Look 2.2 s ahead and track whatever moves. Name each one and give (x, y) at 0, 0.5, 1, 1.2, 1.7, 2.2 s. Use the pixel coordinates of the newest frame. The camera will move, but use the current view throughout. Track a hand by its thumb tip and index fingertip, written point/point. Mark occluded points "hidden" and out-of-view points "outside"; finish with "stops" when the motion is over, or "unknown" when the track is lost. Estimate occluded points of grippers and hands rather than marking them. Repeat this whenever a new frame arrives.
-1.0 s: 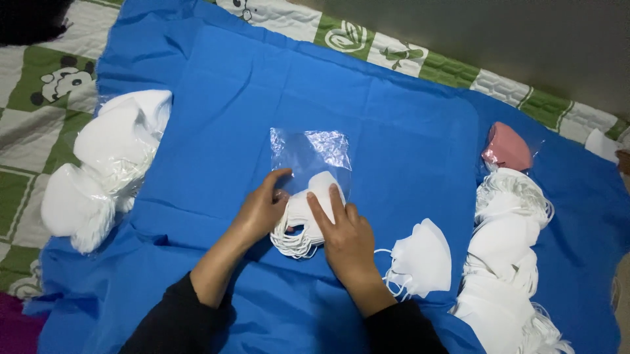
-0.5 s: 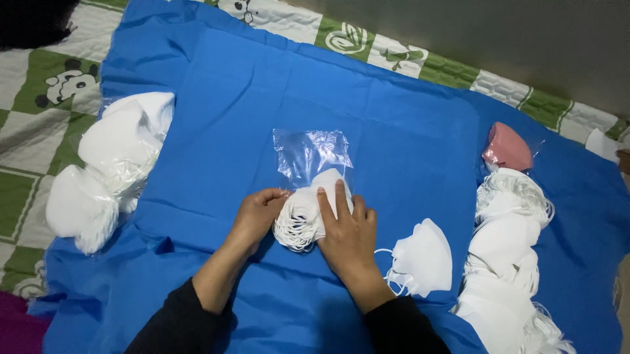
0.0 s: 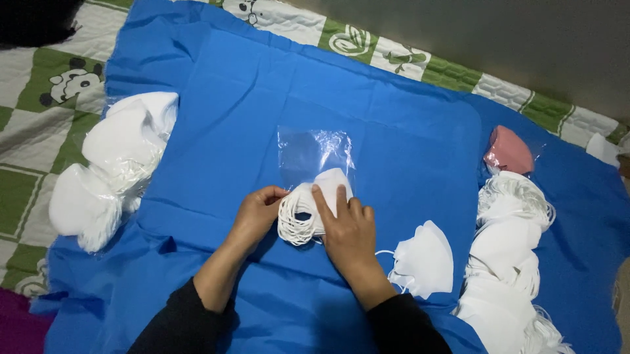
stack of white face masks: (317, 204) (320, 195) (317, 192) (315, 189) (315, 184) (327, 178)
clear plastic bag: (315, 160) (310, 158) (314, 158) (308, 160) (309, 172) (328, 177)
left hand: (292, 201)/(291, 197) (295, 215)/(298, 201) (305, 219)/(308, 209) (311, 226)/(312, 216) (318, 239)/(320, 228) (324, 241)/(320, 242)
right hand: (334, 214)/(314, 184) (334, 199)/(308, 173) (323, 203)/(313, 165) (327, 202)/(312, 167) (323, 206)/(317, 186) (323, 198)/(346, 191)

